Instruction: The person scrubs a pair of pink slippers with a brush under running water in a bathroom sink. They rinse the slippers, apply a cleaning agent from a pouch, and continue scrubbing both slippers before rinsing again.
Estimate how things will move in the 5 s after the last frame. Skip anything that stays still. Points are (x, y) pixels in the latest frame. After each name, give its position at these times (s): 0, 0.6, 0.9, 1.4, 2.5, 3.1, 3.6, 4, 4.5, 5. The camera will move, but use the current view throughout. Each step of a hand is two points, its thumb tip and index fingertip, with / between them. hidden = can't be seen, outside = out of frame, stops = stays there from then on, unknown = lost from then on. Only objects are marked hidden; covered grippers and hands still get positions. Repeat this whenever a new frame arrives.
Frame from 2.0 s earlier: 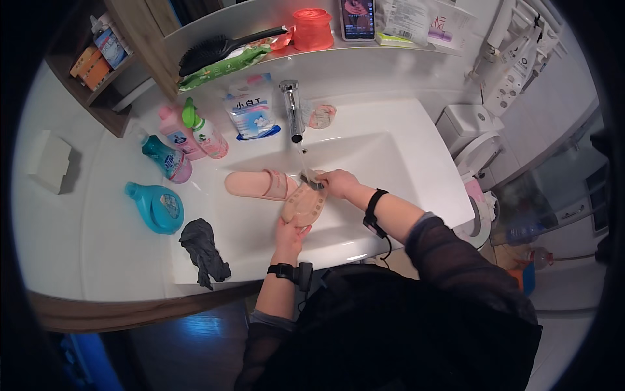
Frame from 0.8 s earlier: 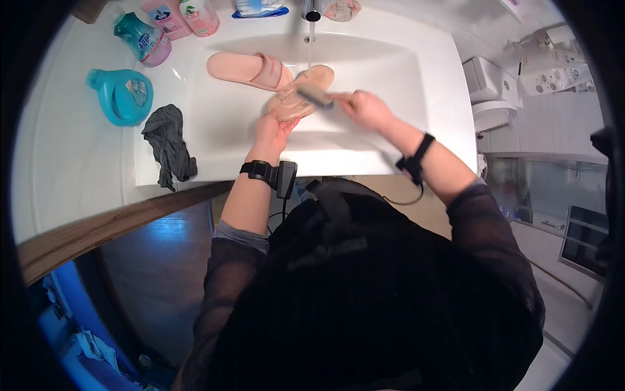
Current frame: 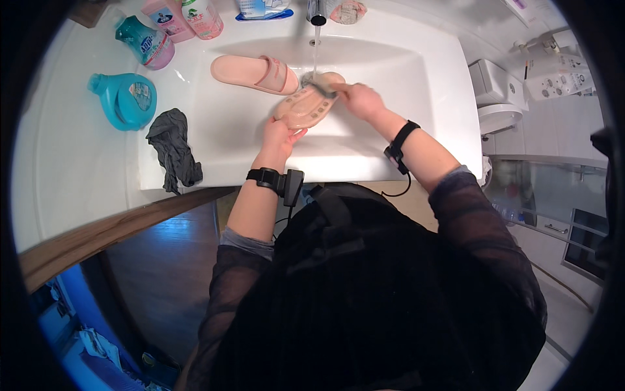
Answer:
pink slipper: (310, 102) (312, 99) (310, 100) (310, 101) (323, 96) (336, 96) (351, 93) (333, 87) (299, 103) (305, 106)
beige scrub brush with gray bristles: (323, 87) (343, 79) (341, 82) (330, 91) (333, 75) (342, 69) (384, 70) (363, 76) (338, 84) (329, 86)
left hand: (285, 115)/(286, 111) (285, 116)/(285, 112) (286, 115)/(285, 111) (287, 115)/(286, 110) (300, 114)/(306, 99) (324, 109)/(342, 99) (324, 126)/(306, 82) (305, 119)/(290, 78) (293, 134)/(264, 106) (295, 140)/(277, 112)
right hand: (344, 92)/(338, 87) (352, 90)/(347, 83) (351, 94)/(345, 86) (340, 107)/(332, 100) (355, 103)/(360, 89) (349, 113)/(344, 89) (379, 85)/(375, 91) (368, 80)/(364, 88) (358, 104)/(350, 84) (340, 94)/(333, 88)

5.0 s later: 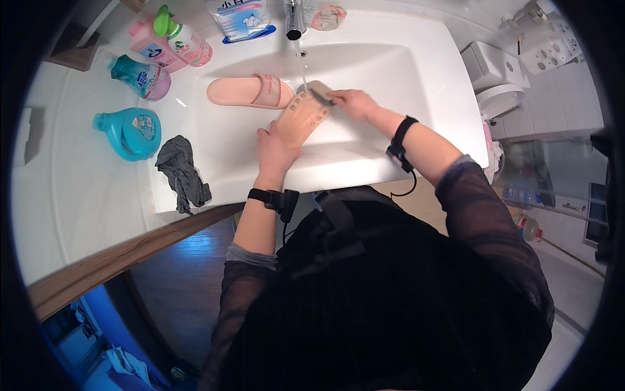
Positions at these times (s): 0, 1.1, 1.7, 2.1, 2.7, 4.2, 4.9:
pink slipper: (302, 117) (302, 120) (302, 118) (305, 109) (307, 102) (300, 88) (304, 93)
beige scrub brush with gray bristles: (322, 94) (325, 99) (333, 93) (291, 120) (301, 106) (283, 86) (295, 90)
left hand: (297, 151)/(276, 126) (306, 148)/(276, 137) (302, 144)/(275, 129) (276, 121)/(283, 113) (269, 99)/(287, 89) (248, 91)/(275, 76) (263, 100)/(283, 88)
right hand: (333, 101)/(327, 96) (339, 103)/(334, 99) (339, 102)/(336, 98) (324, 129)/(315, 119) (324, 122)/(315, 110) (304, 110)/(295, 98) (316, 109)/(307, 99)

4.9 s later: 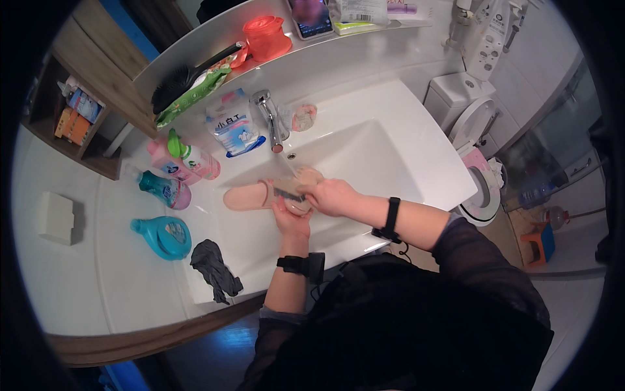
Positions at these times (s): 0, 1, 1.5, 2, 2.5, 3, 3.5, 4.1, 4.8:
pink slipper: (302, 190) (302, 189) (305, 189) (306, 186) (305, 179) (297, 181) (300, 180) (295, 183) (316, 199)
beige scrub brush with gray bristles: (291, 191) (296, 208) (297, 203) (304, 177) (310, 182) (295, 178) (292, 187) (339, 173) (353, 177)
left hand: (270, 202)/(284, 189) (269, 202)/(286, 183) (276, 199)/(290, 187) (289, 190)/(294, 185) (284, 179)/(292, 173) (268, 179)/(273, 177) (270, 174)/(280, 171) (271, 192)/(276, 185) (304, 227)/(316, 212)
right hand: (311, 202)/(303, 196) (314, 210)/(307, 205) (314, 206)/(307, 200) (317, 187)/(311, 180) (330, 190)/(324, 179) (313, 186)/(309, 180) (312, 197)/(306, 186) (351, 176)/(349, 171) (367, 181)/(367, 176)

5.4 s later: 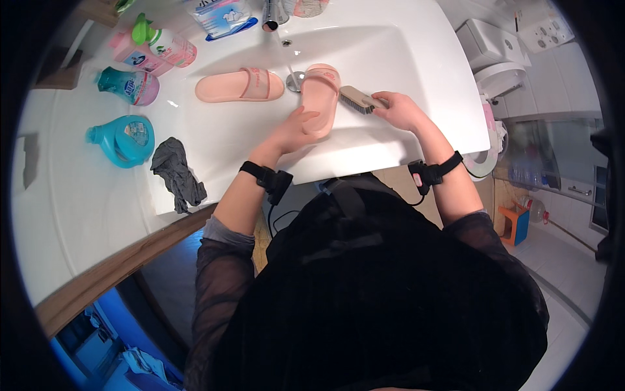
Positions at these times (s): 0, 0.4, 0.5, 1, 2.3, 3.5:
pink slipper: (319, 100) (340, 77) stops
pink slipper: (240, 85) (240, 85) (237, 84) (244, 72) (282, 112) (269, 108)
beige scrub brush with gray bristles: (359, 100) (368, 104) (368, 108) (331, 104) (309, 104) (294, 74)
left hand: (317, 139)/(318, 114) (267, 91)/(257, 80) (258, 89)/(246, 81) (236, 75)/(230, 80) (284, 129)/(278, 121) (277, 122)/(270, 113)
right hand: (376, 112)/(374, 97) (387, 118)/(385, 104) (387, 124)/(385, 110) (361, 127)/(353, 109) (328, 108)/(327, 100) (303, 80)/(309, 79)

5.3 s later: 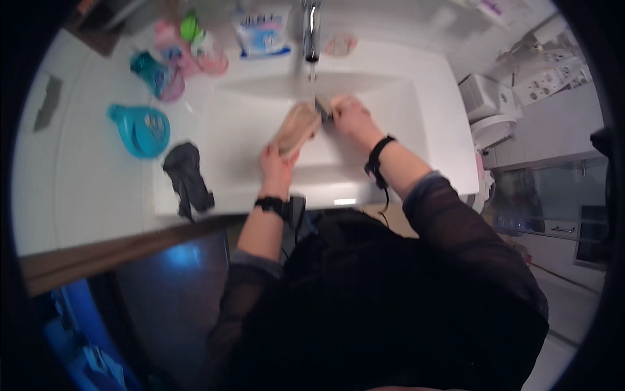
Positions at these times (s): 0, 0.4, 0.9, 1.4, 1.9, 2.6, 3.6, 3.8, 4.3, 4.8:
pink slipper: (296, 129) (296, 131) (300, 129) (303, 135) (295, 131) (294, 131) (287, 136) (290, 132) (291, 129) (318, 128)
beige scrub brush with gray bristles: (325, 109) (324, 113) (315, 108) (315, 108) (316, 116) (321, 117) (300, 121) (320, 108) (321, 116) (301, 109)
left hand: (274, 144)/(277, 139) (279, 145)/(273, 141) (283, 146)/(276, 139) (286, 153)/(280, 142) (273, 144)/(267, 143) (275, 147)/(273, 140) (264, 153)/(259, 149) (265, 152)/(260, 146) (273, 146)/(253, 139) (311, 138)/(318, 116)
right hand: (335, 112)/(338, 109) (335, 118)/(335, 114) (328, 110)/(330, 108) (322, 106)/(322, 110) (328, 126)/(330, 125) (331, 122)/(329, 113) (317, 122)/(316, 122) (325, 112)/(327, 110) (342, 126)/(345, 122) (316, 145)/(314, 129)

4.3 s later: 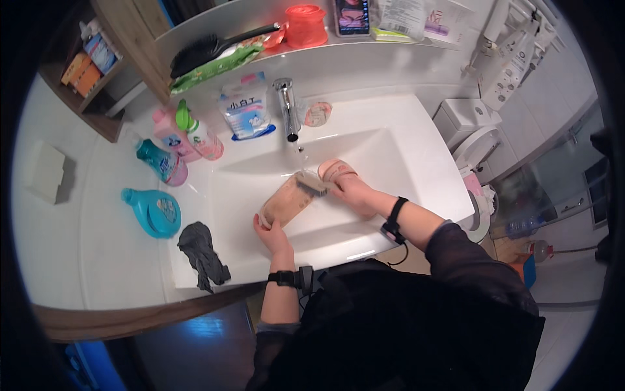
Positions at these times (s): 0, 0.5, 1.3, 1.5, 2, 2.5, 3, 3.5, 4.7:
pink slipper: (289, 200) (311, 196) (302, 198) (291, 200) (295, 209) (292, 210) (292, 210) (292, 210) (301, 212)
beige scrub brush with gray bristles: (313, 184) (294, 182) (333, 199) (324, 185) (306, 189) (313, 181) (310, 189) hidden (319, 185)
left hand: (276, 218)/(256, 214) (307, 207)/(309, 186) (300, 236)/(268, 201) (299, 229)/(262, 209) (302, 234)/(269, 217) (300, 235)/(268, 214) (299, 235)/(267, 219) (300, 237)/(269, 218) (303, 238)/(275, 217)
right hand: (333, 189)/(336, 185) (313, 212)/(309, 197) (320, 179)/(325, 190) (330, 184)/(327, 184) (324, 191)/(322, 188) (320, 187)/(315, 183) (325, 192)/(323, 185) (328, 185)/(320, 180) (337, 188)/(328, 182)

